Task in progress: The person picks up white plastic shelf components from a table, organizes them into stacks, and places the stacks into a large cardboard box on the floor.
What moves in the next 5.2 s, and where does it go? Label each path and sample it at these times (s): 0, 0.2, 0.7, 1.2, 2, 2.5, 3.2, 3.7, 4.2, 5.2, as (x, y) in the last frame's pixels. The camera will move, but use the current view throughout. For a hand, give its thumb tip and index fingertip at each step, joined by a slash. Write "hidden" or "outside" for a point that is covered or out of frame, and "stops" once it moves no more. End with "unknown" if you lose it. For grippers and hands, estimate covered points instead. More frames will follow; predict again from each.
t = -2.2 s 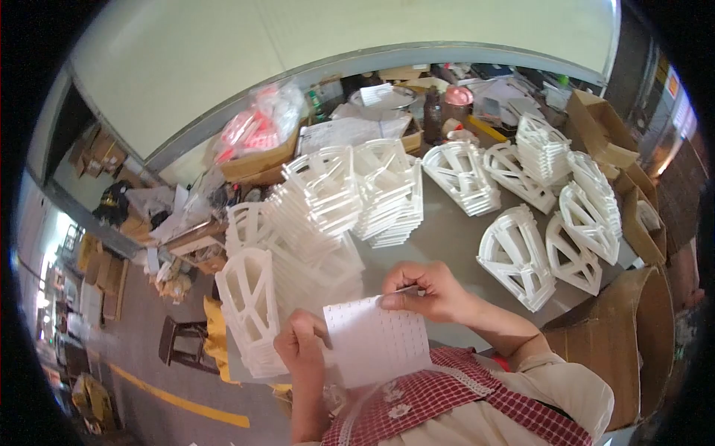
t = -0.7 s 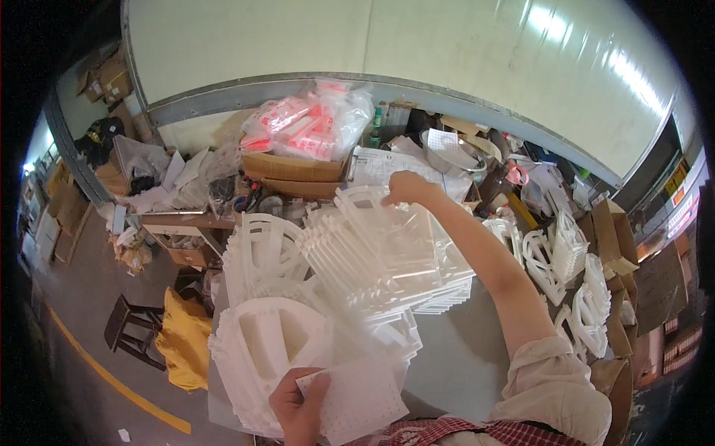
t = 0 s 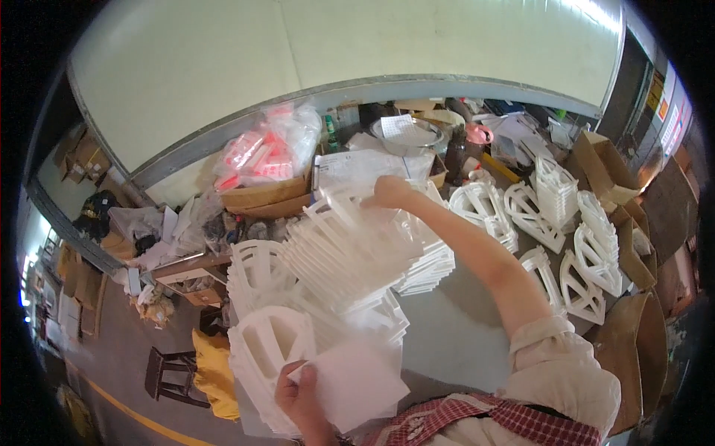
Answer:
white sticker sheet: (355, 385) (304, 410) (312, 408) (314, 406) (333, 404) (338, 417) (398, 385) (401, 389) (362, 367) (341, 407)
white fan-shaped plastic bracket: (369, 234) (433, 272) (461, 342) (461, 342) (461, 342) (461, 342) hidden hidden hidden hidden
white fan-shaped plastic bracket: hidden (360, 233) (360, 233) (354, 240) (356, 241) (417, 269) (459, 341) stops
white fan-shaped plastic bracket: hidden hidden hidden hidden hidden hidden (357, 243) (357, 243) (357, 243) (448, 288)
left hand: (306, 369)/(303, 365) (256, 403)/(258, 398) (266, 401)/(269, 396) (272, 402)/(273, 400) (290, 398)/(291, 396) (290, 415)/(293, 407) (372, 374)/(368, 369) (373, 363)/(371, 366) (314, 346)/(320, 362) (276, 403)/(289, 404)
right hand: (363, 206)/(381, 199) (421, 252)/(440, 256) (440, 309)/(447, 304) (348, 212)/(341, 208) (353, 211)/(364, 212) (412, 251)/(434, 252) (450, 335)/(464, 331) (395, 360)/(383, 350) (368, 283)/(362, 277) (448, 271)/(472, 269)

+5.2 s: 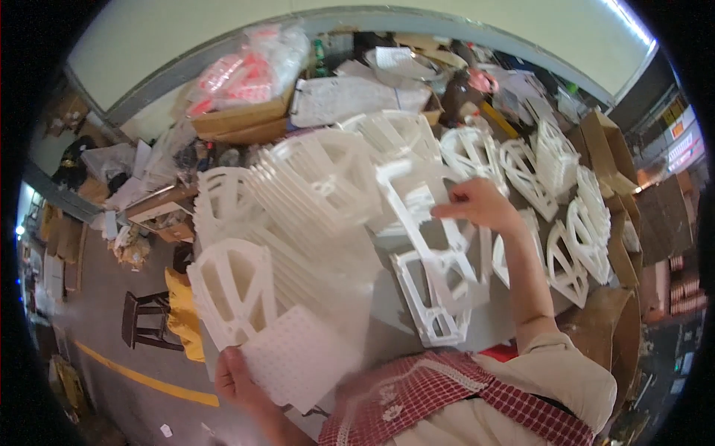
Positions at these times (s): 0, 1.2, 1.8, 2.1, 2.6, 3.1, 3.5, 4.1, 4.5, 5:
white sticker sheet: (299, 357) (312, 349) (303, 346) (323, 341) (362, 331) (368, 349) (367, 341) (363, 328) (361, 342) (306, 360)
white fan-shaped plastic bracket: (433, 232) (445, 297) (445, 297) (445, 297) hidden hidden hidden hidden hidden hidden
white fan-shaped plastic bracket: (326, 176) (322, 184) (339, 160) (458, 275) (438, 295) (445, 290) (445, 290) (445, 290) (445, 290) hidden
white fan-shaped plastic bracket: hidden hidden hidden (346, 190) (346, 190) (346, 190) (346, 190) (346, 192) (362, 187) (447, 297)
left hand: (229, 350)/(243, 350) (247, 344)/(264, 342) (244, 348)/(253, 335) (268, 349)/(269, 334) (320, 325)/(320, 326) (335, 320)/(336, 318) (321, 299)/(330, 303) (320, 308)/(323, 308) (296, 323)/(307, 326) (235, 348)/(251, 351)
right hand: (435, 212)/(462, 216) (324, 152)/(317, 148) (341, 152)/(363, 153) (452, 259)/(471, 262) (432, 287)/(448, 287) (366, 318)/(358, 304) (354, 296)/(341, 290) (345, 167)/(355, 161) (359, 162)/(382, 172) (444, 279)/(462, 279)

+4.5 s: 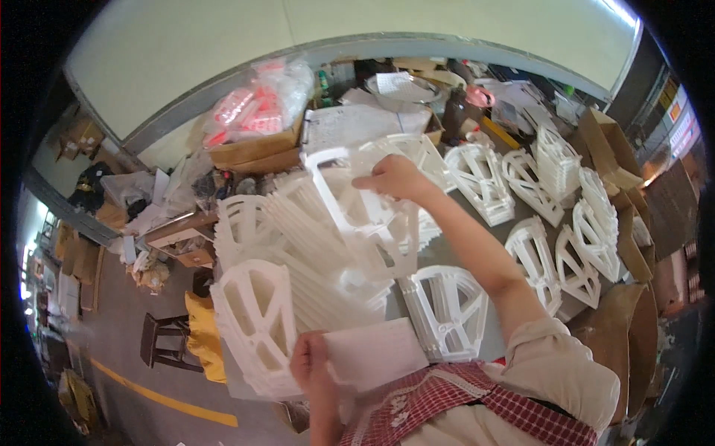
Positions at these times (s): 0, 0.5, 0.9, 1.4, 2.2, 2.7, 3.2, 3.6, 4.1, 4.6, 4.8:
white sticker sheet: (374, 353) (322, 371) (308, 364) (297, 361) (312, 371) (334, 370) (360, 356) (360, 344) (373, 352) (368, 350) (357, 352)
white fan-shaped plastic bracket: (366, 212) (457, 309) (448, 308) (448, 308) hidden hidden hidden hidden hidden hidden hidden
white fan-shaped plastic bracket: hidden (337, 209) (337, 209) (330, 218) (459, 288) (451, 309) (455, 297) stops
left hand: (313, 338)/(323, 341) (257, 360)/(271, 363) (251, 355)/(265, 356) (243, 350)/(258, 357) (257, 355)/(269, 356) (274, 354)/(288, 356) (308, 335)/(319, 336) (295, 334)/(308, 333) (347, 334)/(333, 328) (339, 327)/(327, 328) (323, 324)/(313, 327)
right hand: (362, 189)/(385, 196) (453, 292)/(470, 291) (388, 228)/(388, 220) (325, 202)/(328, 197) (461, 278)/(476, 283) (450, 299)/(467, 298) (401, 333)/(388, 307) (381, 327)/(369, 297) (384, 318)/(378, 297) (369, 317)/(358, 303) (357, 321)/(347, 311)

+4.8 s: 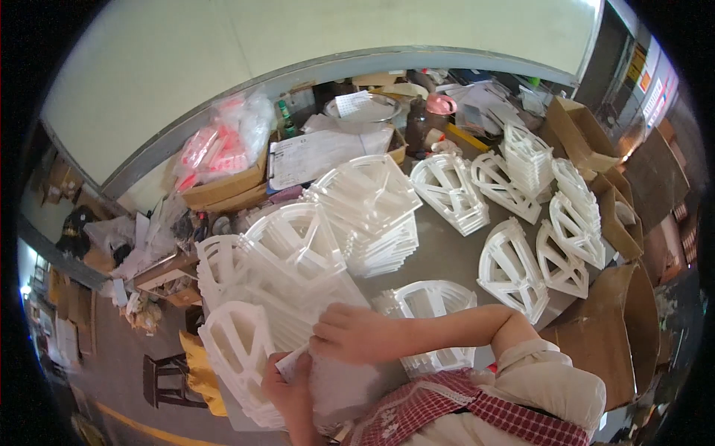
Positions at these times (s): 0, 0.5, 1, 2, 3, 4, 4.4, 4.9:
white sticker sheet: (341, 379) (330, 371) (320, 380) (320, 385) (326, 400) (335, 390) (321, 374) (326, 378)
white fan-shaped plastic bracket: (302, 239) (301, 246) (294, 237) (425, 335) (425, 335) hidden hidden hidden
white fan-shaped plastic bracket: hidden hidden hidden (298, 254) (427, 288) (410, 323) (410, 323) hidden
white fan-shaped plastic bracket: hidden hidden hidden hidden (293, 252) (293, 252) (298, 253) (305, 243)
left hand: (305, 355)/(296, 358) (306, 362)/(298, 363) (286, 381)/(278, 381) (288, 383)/(281, 380) (295, 397)/(286, 393) (305, 378)/(302, 378) (289, 367)/(283, 365) (298, 370)/(294, 366)
right hand: (337, 350)/(325, 342) (294, 230)/(297, 226) (287, 228)/(307, 217) (329, 255)/(325, 251) (423, 287)/(447, 282) (344, 352)/(331, 347) (293, 233)/(292, 229) (289, 239)/(307, 227)

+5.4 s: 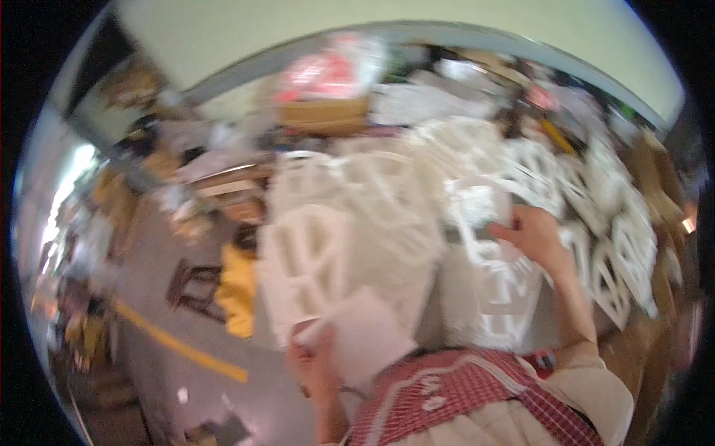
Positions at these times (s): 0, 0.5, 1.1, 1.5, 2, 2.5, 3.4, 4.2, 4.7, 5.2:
white sticker sheet: (360, 337) (404, 338) (405, 335) (415, 336) (427, 347) (411, 348) (408, 338) (407, 336) (382, 344) (357, 367)
white fan-shaped plastic bracket: (492, 245) (494, 295) (493, 279) (491, 291) (501, 279) (501, 279) (501, 279) hidden hidden hidden
white fan-shaped plastic bracket: hidden (382, 190) (382, 190) (382, 190) (382, 190) (382, 190) (376, 192) (397, 189) (411, 194) (525, 277)
left hand: (327, 325)/(321, 323) (381, 322)/(372, 323) (380, 318)/(372, 320) (392, 318)/(384, 320) (397, 324)/(388, 324) (386, 319)/(385, 319) (383, 324)/(377, 323) (385, 316)/(376, 309) (360, 329)/(346, 319) (320, 365)/(311, 354)
right hand: (495, 230)/(518, 232) (491, 289)/(515, 285) (488, 279)/(501, 269) (496, 292)/(503, 283) (455, 311)/(452, 299) (442, 310)/(438, 304) (376, 168)/(380, 163) (372, 174)/(379, 160) (420, 169)/(416, 146) (522, 267)/(534, 245)

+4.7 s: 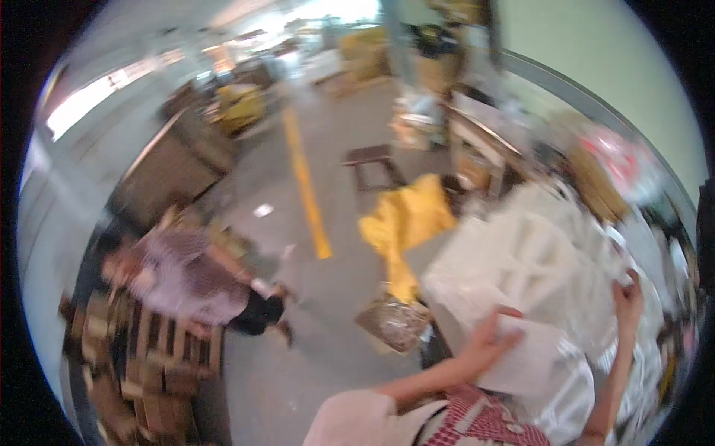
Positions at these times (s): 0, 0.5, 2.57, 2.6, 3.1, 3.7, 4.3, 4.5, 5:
white sticker sheet: (523, 357) (487, 352) (555, 353) stops
white fan-shaped plastic bracket: (598, 295) (580, 423) (559, 408) (559, 408) (551, 408) (560, 410) (557, 406) stops
left hand: (520, 334)/(515, 318) (479, 325)/(479, 312) (573, 366)/(585, 353) (572, 366)/(584, 353) (570, 361)/(583, 350) (519, 399)/(537, 383) (496, 402)/(515, 396) (497, 403)/(517, 397) (512, 394)/(516, 379)
right hand: (618, 287)/(629, 272) (588, 414)/(604, 411) outside outside (537, 444)/outside (553, 435)/(539, 430) (555, 434)/(536, 434) (550, 434)/(531, 434) (547, 432)/(536, 428)

